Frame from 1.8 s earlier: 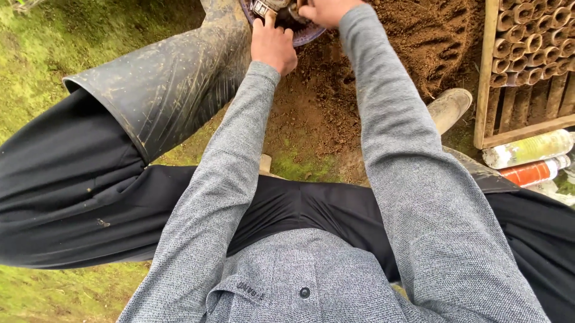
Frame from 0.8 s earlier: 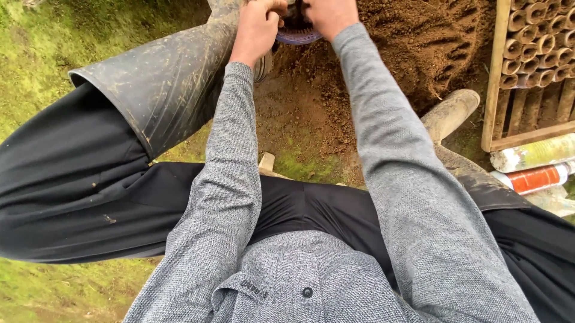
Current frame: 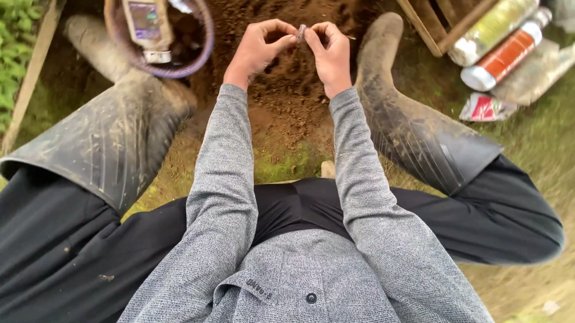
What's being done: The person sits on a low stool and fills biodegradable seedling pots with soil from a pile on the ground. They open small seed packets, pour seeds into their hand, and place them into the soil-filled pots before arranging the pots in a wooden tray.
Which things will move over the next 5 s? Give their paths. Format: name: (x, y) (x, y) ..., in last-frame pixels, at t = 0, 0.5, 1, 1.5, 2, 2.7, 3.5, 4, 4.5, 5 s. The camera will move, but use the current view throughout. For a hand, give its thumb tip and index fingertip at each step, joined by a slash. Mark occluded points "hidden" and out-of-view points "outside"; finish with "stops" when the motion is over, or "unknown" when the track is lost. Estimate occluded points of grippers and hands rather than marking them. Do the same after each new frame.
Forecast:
small clear plastic seedling pot sleeve: (301, 33) (316, 37) (309, 41) (315, 40) (317, 30) (317, 28) (321, 26) (317, 22) (313, 20) (310, 16)
left hand: (295, 41)/(296, 34) (308, 41)/(311, 40) (306, 31)/(312, 23) (315, 45)/(317, 37) (313, 30)/(314, 30) (310, 19)/(316, 8) (310, 22)/(314, 14) (302, 12)/(303, 3) (305, 10)/outside (299, 11)/outside
right hand: (307, 34)/(306, 34) (314, 45)/(316, 35) (319, 40)/(314, 37) (315, 37)/(310, 37) (330, 28)/(316, 20) (328, 25)/(321, 21) (335, 21)/(328, 15) (330, 22)/(326, 19) (324, 23)/(321, 22) (304, 23)/(316, 2)

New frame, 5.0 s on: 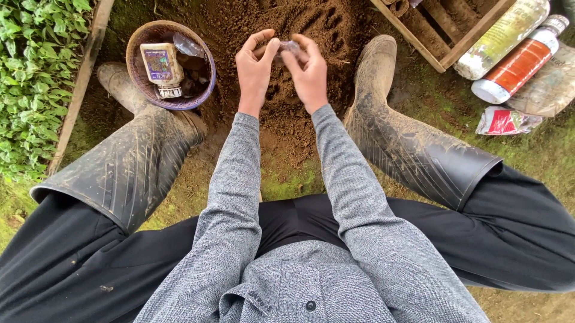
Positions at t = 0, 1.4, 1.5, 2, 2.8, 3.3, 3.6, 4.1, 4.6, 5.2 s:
small clear plastic seedling pot sleeve: (288, 48) (240, 42) (251, 47) (252, 90) (271, 76) (265, 73) (253, 94) (259, 83) (258, 89) (257, 89)
left hand: (277, 45)/(272, 30) (225, 24)/outside (242, 32)/outside (262, 111)/(254, 108) (277, 94)/(263, 102) (273, 92)/(261, 100) (261, 112)/(248, 119) (267, 102)/(258, 107) (266, 104)/(263, 101) (263, 107)/(257, 115)
right hand: (283, 55)/(293, 35) (276, 81)/(260, 71) (281, 79)/(273, 65) (280, 75)/(274, 73) (286, 78)/(267, 59) (289, 79)/(272, 53) (278, 96)/(269, 70) (268, 84)/(249, 68) (269, 92)/(248, 71) (272, 89)/(269, 60)

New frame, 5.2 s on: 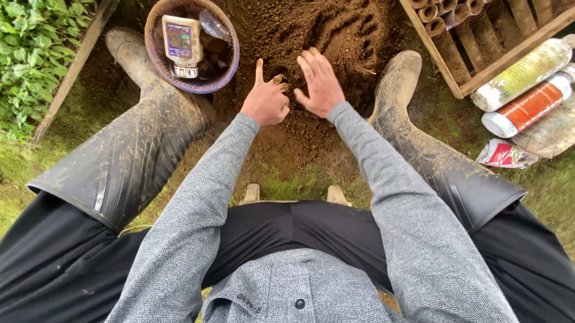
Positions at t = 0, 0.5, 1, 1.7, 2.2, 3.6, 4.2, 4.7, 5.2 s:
left hand: (283, 104)/(274, 110) (282, 101)/(272, 109) (283, 98)/(277, 104) (275, 109)/(266, 113) (287, 103)/(279, 107) (280, 104)/(276, 108) (285, 102)/(291, 106) (276, 68)/(300, 73) (258, 62)/(277, 73)
right hand: (296, 86)/(299, 55) (305, 88)/(289, 77) (296, 91)/(282, 65) (292, 103)/(282, 76) (298, 87)/(289, 68) (289, 85)/(274, 60) (294, 80)/(279, 67) (291, 95)/(289, 84) (294, 90)/(290, 83)

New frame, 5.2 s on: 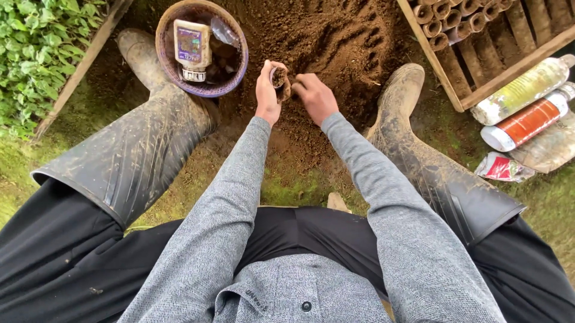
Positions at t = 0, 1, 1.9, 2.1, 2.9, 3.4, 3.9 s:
small clear plastic seedling pot sleeve: (279, 79) (308, 83) (303, 76) (293, 74) (302, 70) (304, 77) (299, 75)
left hand: (266, 60)/(283, 72) (308, 64)/(318, 73) (302, 59)/(312, 68) (292, 59)/(302, 65) (297, 54)/(308, 57) (303, 61)/(312, 64) (297, 60)/(307, 62)
right hand: (299, 91)/(295, 83) (315, 91)/(308, 75) (314, 85)/(305, 70) (321, 74)/(317, 52) (301, 80)/(321, 46) (296, 92)/(294, 71) (296, 88)/(302, 66)

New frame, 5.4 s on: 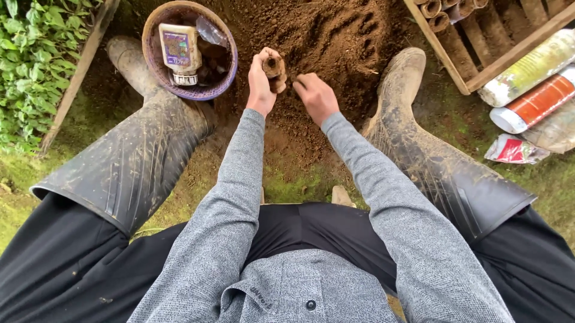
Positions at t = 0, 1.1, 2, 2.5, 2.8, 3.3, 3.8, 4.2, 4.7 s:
small clear plastic seedling pot sleeve: (273, 68) (286, 77) (288, 87) (310, 91) (411, 57) (456, 42) (452, 47) (452, 49) (455, 58)
left hand: (264, 53)/(273, 61) (275, 60)/(284, 66) (275, 63)/(287, 71) (287, 61)/(305, 68) (326, 53)/(330, 66) (346, 67)/(341, 70) (348, 62)/(345, 67) (349, 63)/(346, 67) outside
right hand: (302, 85)/(296, 81) (279, 91)/(277, 70) (285, 95)/(281, 75) (301, 94)/(295, 77) (382, 49)/(384, 42) (438, 44)/(450, 32) (439, 45)/(445, 38) (439, 48)/(447, 39) (320, 77)/(314, 61)

